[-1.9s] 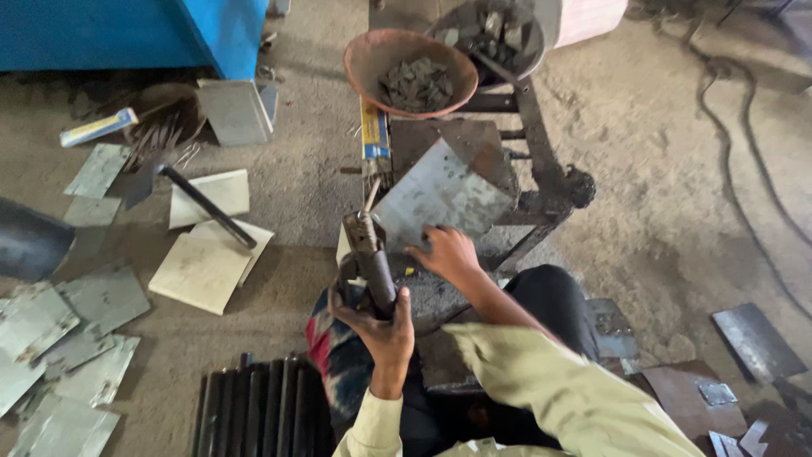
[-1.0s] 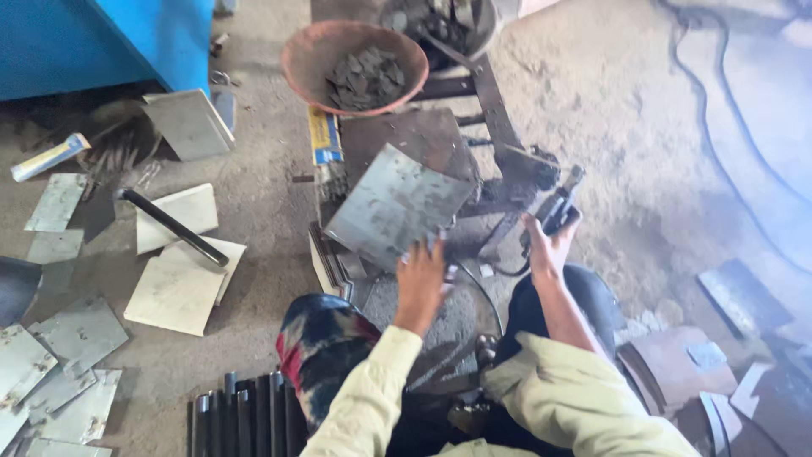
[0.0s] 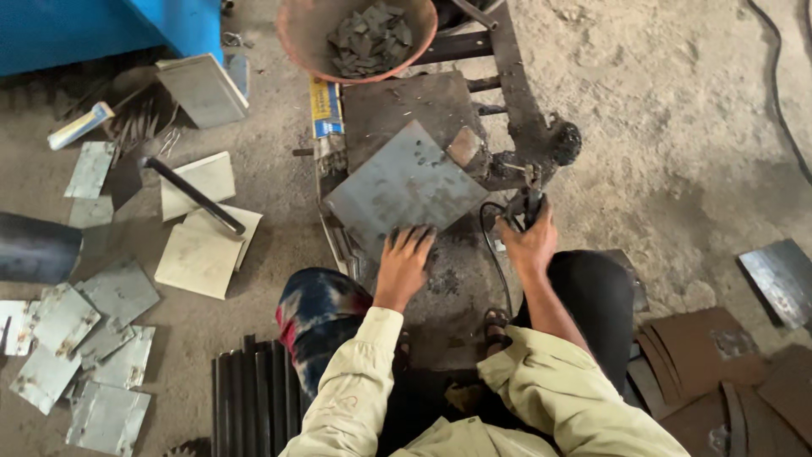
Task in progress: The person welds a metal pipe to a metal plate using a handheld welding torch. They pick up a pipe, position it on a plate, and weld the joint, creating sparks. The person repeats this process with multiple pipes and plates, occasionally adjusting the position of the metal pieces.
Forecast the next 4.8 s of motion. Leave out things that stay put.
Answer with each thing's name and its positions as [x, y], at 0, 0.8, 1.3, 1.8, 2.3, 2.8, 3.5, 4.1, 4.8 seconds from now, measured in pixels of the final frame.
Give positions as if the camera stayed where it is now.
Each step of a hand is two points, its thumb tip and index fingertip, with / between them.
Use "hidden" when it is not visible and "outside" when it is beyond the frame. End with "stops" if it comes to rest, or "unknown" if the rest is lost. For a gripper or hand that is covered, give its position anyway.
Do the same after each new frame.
welding electrode holder: [529, 203] [534, 206] [538, 211] [542, 217] [247, 257] [193, 294] [188, 274] [221, 252] [417, 179]
dark steel pipe: hidden hidden hidden hidden hidden [298, 399] [301, 411] [302, 424] [130, 370]
left hand: [426, 259]/[432, 231] [427, 254]/[430, 234] [434, 255]/[430, 233] [430, 244]/[426, 224] [238, 310]/[219, 302] [302, 387]/[282, 384] [322, 389]/[298, 388] [289, 396]/[293, 397] [163, 331]/[173, 329]
right hand: [499, 218]/[541, 197] [506, 214]/[543, 195] [530, 207]/[542, 206] [539, 210]/[548, 212] [281, 231]/[279, 236] [227, 274]/[235, 269] [240, 264]/[240, 265] [271, 251]/[266, 259] [462, 190]/[436, 181]

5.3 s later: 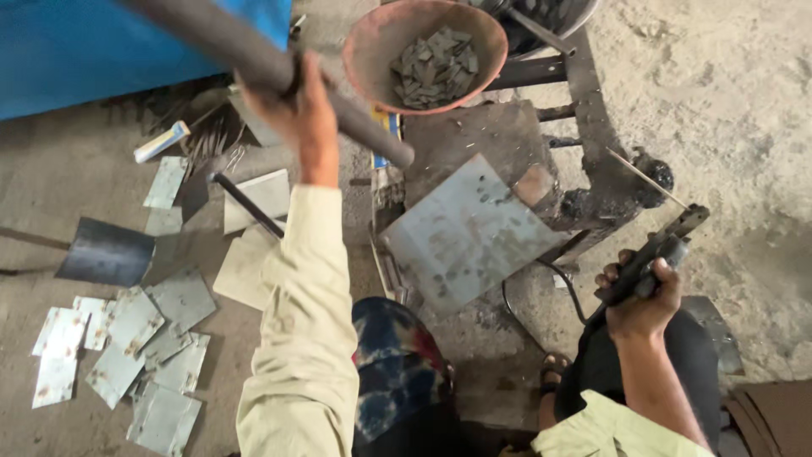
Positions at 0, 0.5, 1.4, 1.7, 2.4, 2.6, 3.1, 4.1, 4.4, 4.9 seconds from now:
welding electrode holder: [653, 254] [672, 249] [656, 253] [654, 258] [759, 384] [727, 392] [735, 408] stops
dark steel pipe: [279, 74] [412, 38] [372, 75] [324, 99] [383, 208] [401, 201] [438, 187] [436, 161] [383, 171] [386, 192]
left hand: [310, 61]/[241, 50] [433, 59]/[396, 31] [395, 81]/[366, 69] [366, 99]/[340, 85] [415, 235]/[417, 208] [432, 241]/[438, 210] [458, 233]/[469, 199] [485, 209]/[420, 155] [492, 200]/[429, 172] [497, 200]/[451, 181]
right hand: [662, 268]/[649, 240] [691, 258]/[666, 232] [667, 258]/[648, 244] [665, 259]/[639, 255] [799, 385]/[746, 361] [778, 397]/[743, 395] [545, 377]/[548, 314] [515, 278]/[534, 238] [527, 208]/[548, 178] [549, 201]/[561, 175]

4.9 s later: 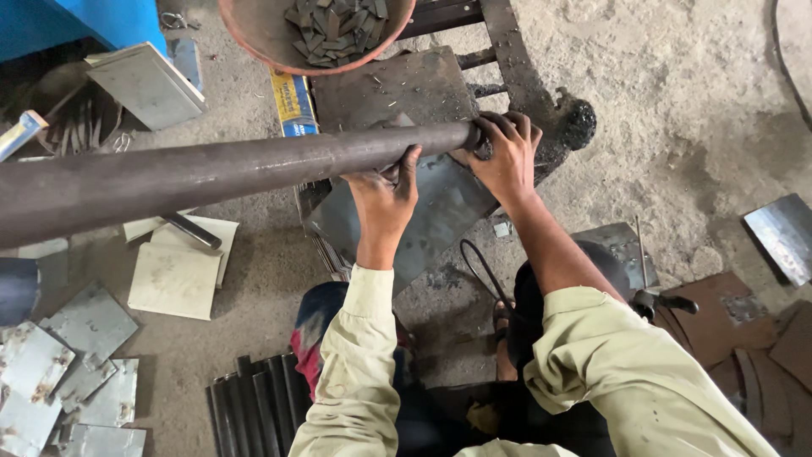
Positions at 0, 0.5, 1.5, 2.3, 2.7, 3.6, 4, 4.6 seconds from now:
welding electrode holder: [650, 303] [650, 303] [650, 303] [647, 294] [661, 176] [601, 159] [535, 184] [528, 188]
dark steel pipe: [298, 161] [300, 189] [302, 205] [296, 198] [298, 201] [290, 200] stops
left hand: [416, 151]/[365, 138] [430, 158]/[405, 141] [426, 163]/[400, 145] [419, 156]/[396, 138] stops
right hand: [471, 147]/[477, 118] [468, 151]/[473, 123] [480, 146]/[528, 84] [657, 279]/[636, 281] [703, 178]/[636, 145] [561, 173]/[616, 153] [506, 215]/[555, 171] [498, 216]/[542, 167]

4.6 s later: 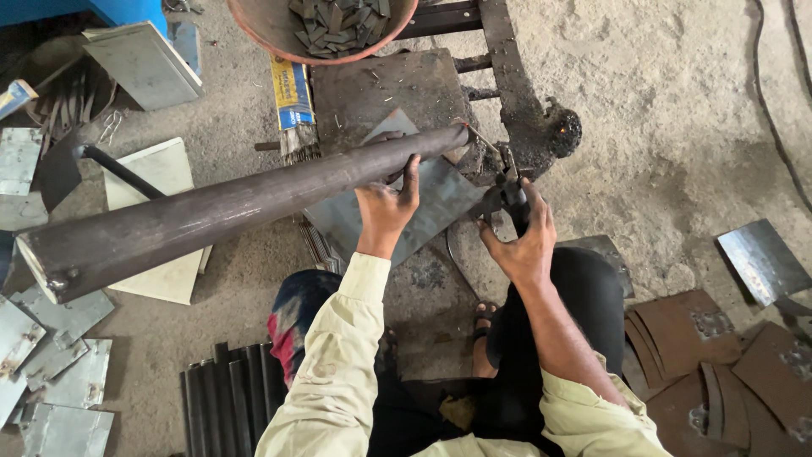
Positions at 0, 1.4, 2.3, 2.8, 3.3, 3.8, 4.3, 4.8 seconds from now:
welding electrode holder: [514, 198] [507, 193] [532, 210] [528, 221] [505, 219] [502, 218] stops
right hand: [484, 224]/[528, 179] [480, 219]/[522, 177] [493, 213]/[554, 181] [483, 236]/[535, 209] [467, 239]/[516, 208] [466, 241]/[513, 210] [464, 236]/[497, 205] [460, 235]/[494, 202]

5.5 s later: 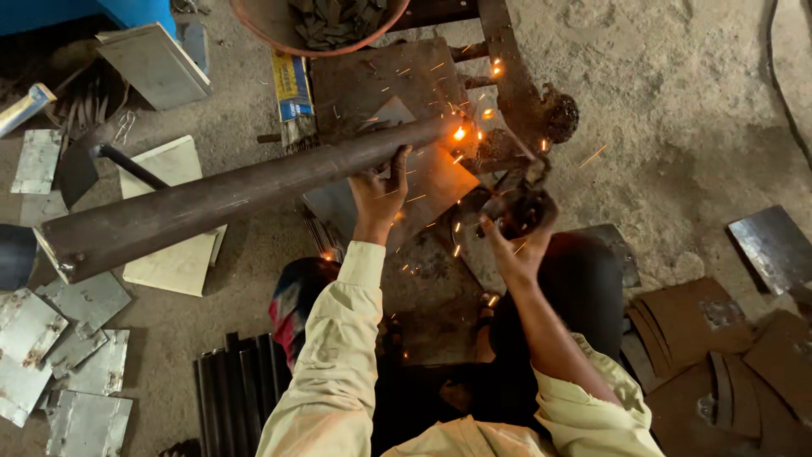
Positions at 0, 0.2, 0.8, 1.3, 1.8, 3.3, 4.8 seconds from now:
welding electrode holder: [524, 203] [539, 198] [544, 195] [519, 205] [490, 213] [475, 197] [471, 191]
square grey metal plate: [392, 180] [392, 180] [396, 155] [433, 39] [487, 52] [508, 76] [512, 75]
dark steel pipe: [282, 179] [285, 176] [281, 150] [401, 40] [426, 44] [410, 55] [408, 48]
left hand: [406, 152]/[388, 139] [405, 145]/[365, 134] [419, 134]/[368, 127] [429, 74]/[408, 36] [447, 88]/[442, 62] [424, 82]/[413, 41] [421, 77]/[418, 48]
right hand: [486, 218]/[529, 197] [500, 209]/[540, 197] [508, 205]/[546, 194] [482, 218]/[522, 198] [456, 228]/[494, 204] [445, 216]/[486, 190] [441, 216]/[479, 180]

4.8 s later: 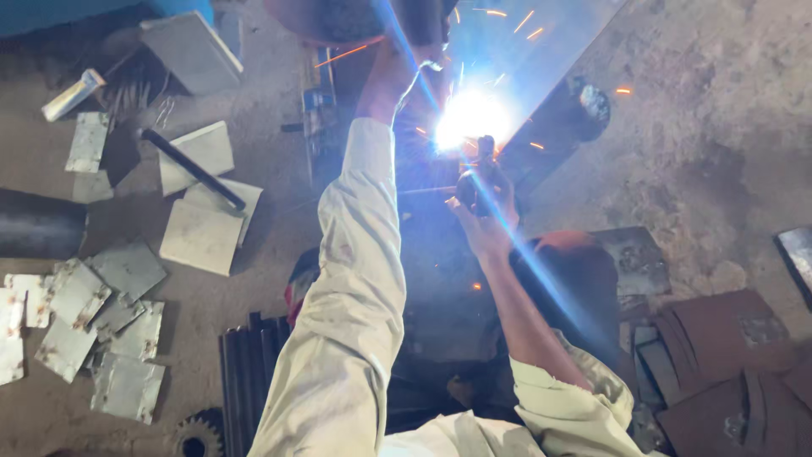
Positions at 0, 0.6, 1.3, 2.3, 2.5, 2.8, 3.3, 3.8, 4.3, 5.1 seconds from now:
welding electrode holder: [482, 178] [549, 184] [504, 183] [796, 336] [737, 421] hidden hidden hidden hidden hidden
square grey metal plate: [527, 57] [514, 68] [508, 66] [526, 203] [509, 269] [494, 308] [476, 342] [426, 275] [447, 278] [441, 276]
dark steel pipe: [422, 28] [419, 32] [417, 37] [447, 99] [457, 127] [487, 172] [504, 209] [463, 299] [460, 294] [455, 297]
left hand: [435, 59]/[433, 27] [430, 53]/[428, 22] [429, 54]/[424, 25] [470, 131]/[460, 109] [468, 179]/[457, 155] [461, 233]/[462, 187] [471, 270]/[471, 228] [444, 270]/[466, 253] [417, 266]/[416, 246] [409, 262]/[413, 248]
right hand: [450, 203]/[491, 167] [529, 195]/[571, 175] [474, 202]/[520, 173] outside outside outside [584, 282]/[552, 302] [452, 308]/[457, 304] [451, 302]/[453, 304] [449, 307]/[451, 312]

